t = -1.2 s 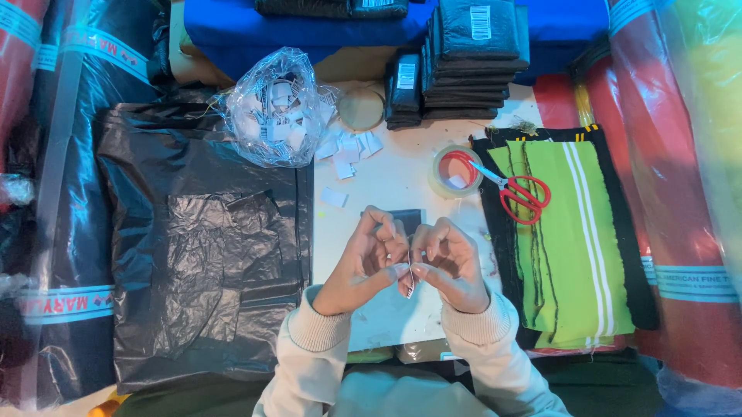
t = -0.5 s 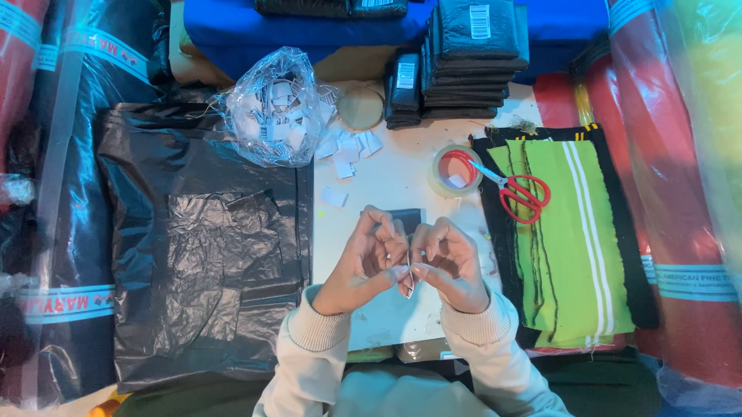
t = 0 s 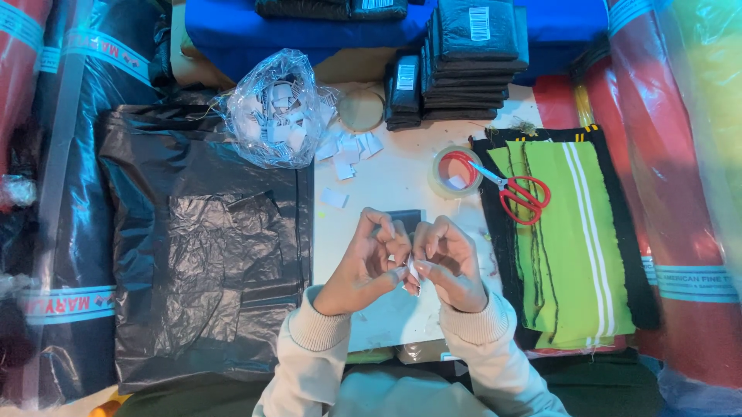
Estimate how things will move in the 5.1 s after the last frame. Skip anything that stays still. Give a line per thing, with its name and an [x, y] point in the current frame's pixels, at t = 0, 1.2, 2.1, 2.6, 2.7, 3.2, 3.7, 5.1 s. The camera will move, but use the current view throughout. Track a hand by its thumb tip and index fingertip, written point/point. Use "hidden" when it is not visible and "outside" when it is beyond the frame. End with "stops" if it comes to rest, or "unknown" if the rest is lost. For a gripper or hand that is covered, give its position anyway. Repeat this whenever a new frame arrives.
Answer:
small white barcode sticker: [413, 275] [404, 258] stops
left hand: [406, 269]/[390, 234] [400, 259]/[385, 226] [397, 259]/[383, 224] stops
right hand: [417, 264]/[431, 255] [408, 260]/[403, 246] stops

